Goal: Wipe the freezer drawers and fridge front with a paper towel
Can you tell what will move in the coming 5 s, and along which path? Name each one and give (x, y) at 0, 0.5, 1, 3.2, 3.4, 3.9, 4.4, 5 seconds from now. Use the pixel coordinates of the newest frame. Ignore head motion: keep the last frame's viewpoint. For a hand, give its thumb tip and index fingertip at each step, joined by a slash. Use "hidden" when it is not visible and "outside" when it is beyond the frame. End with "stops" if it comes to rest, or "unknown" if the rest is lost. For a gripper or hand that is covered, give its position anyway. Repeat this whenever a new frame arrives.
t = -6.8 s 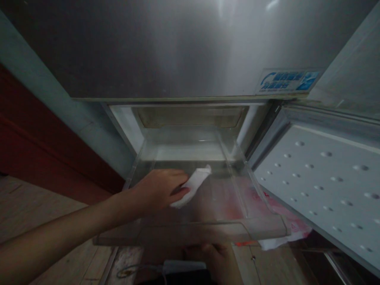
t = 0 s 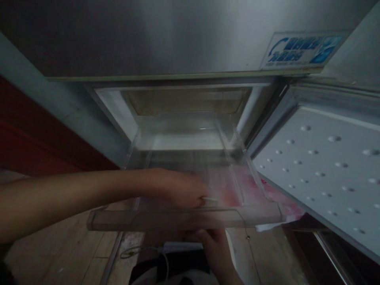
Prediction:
white paper towel: (208, 200) (189, 203) (198, 198) (180, 202) (222, 201) (197, 202) (172, 200) (205, 199)
left hand: (203, 203)/(196, 209) (186, 205)/(177, 213) (204, 197)/(197, 203) (179, 204)/(175, 215) (216, 202)/(210, 208) (193, 205)/(189, 211) (185, 196)/(178, 206) (196, 200)/(194, 206)

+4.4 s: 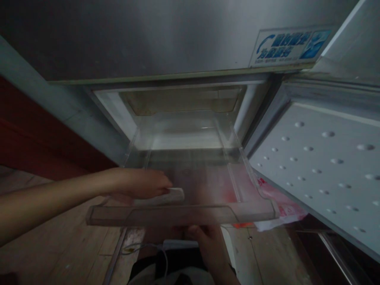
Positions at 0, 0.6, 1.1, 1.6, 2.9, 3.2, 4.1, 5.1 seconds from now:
white paper towel: (167, 196) (200, 196) (174, 197) (220, 200) (218, 203) (167, 201) hidden hidden
left hand: (180, 192)/(174, 202) (191, 196)/(190, 203) (173, 196)/(169, 206) (217, 196)/(216, 204) (212, 203)/(204, 209) (155, 196)/(152, 208) unknown

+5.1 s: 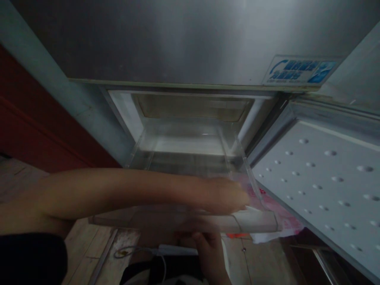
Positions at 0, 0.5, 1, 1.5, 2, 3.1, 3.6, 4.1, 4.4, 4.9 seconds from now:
white paper towel: hidden (162, 205) (200, 204) (208, 206) (154, 203) (153, 205) (147, 206) (140, 206) (194, 207) (196, 207)

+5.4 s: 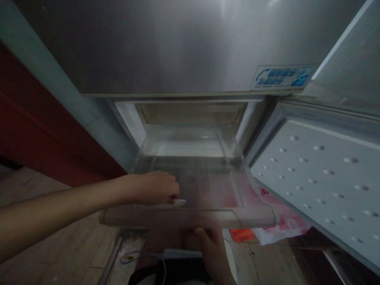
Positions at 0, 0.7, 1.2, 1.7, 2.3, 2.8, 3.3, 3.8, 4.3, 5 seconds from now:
white paper towel: (173, 204) (183, 206) (175, 206) (226, 211) (148, 205) (226, 211) (186, 190) (162, 160) (149, 140) (177, 213)
clear plastic freezer drawer: (189, 177) (187, 178) (188, 178) (186, 176) (188, 176) (185, 176) (185, 177) (181, 167) (181, 158) (180, 158)
left hand: (173, 200)/(172, 203) (182, 202)/(181, 206) (177, 202)/(176, 204) (235, 204)/(232, 207) (149, 196)/(146, 205) (236, 205)/(234, 207) (183, 185)/(181, 189) (148, 154)/(154, 155) (135, 132)/(140, 134) (174, 185)/(177, 174)
right hand: (192, 226)/(186, 229) (192, 227)/(186, 228) (193, 226)/(186, 228) (192, 227)/(184, 230) (193, 225)/(184, 230) (192, 225)/(184, 229) (191, 222)/(181, 218) (192, 197)/(186, 194) (194, 174)/(186, 182) (235, 192)/(223, 180)

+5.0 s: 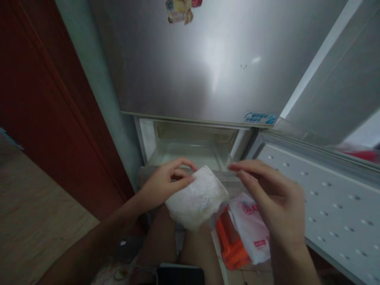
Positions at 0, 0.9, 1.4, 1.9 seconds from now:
white paper towel: (197, 198) (198, 213) (200, 218) (230, 219)
left hand: (196, 178)/(195, 173) (195, 206)/(196, 205) (144, 175)/(143, 166) (150, 169)/(147, 162)
right hand: (237, 177)/(230, 170) (197, 209)/(195, 210) (211, 220)/(209, 216) (242, 222)/(240, 220)

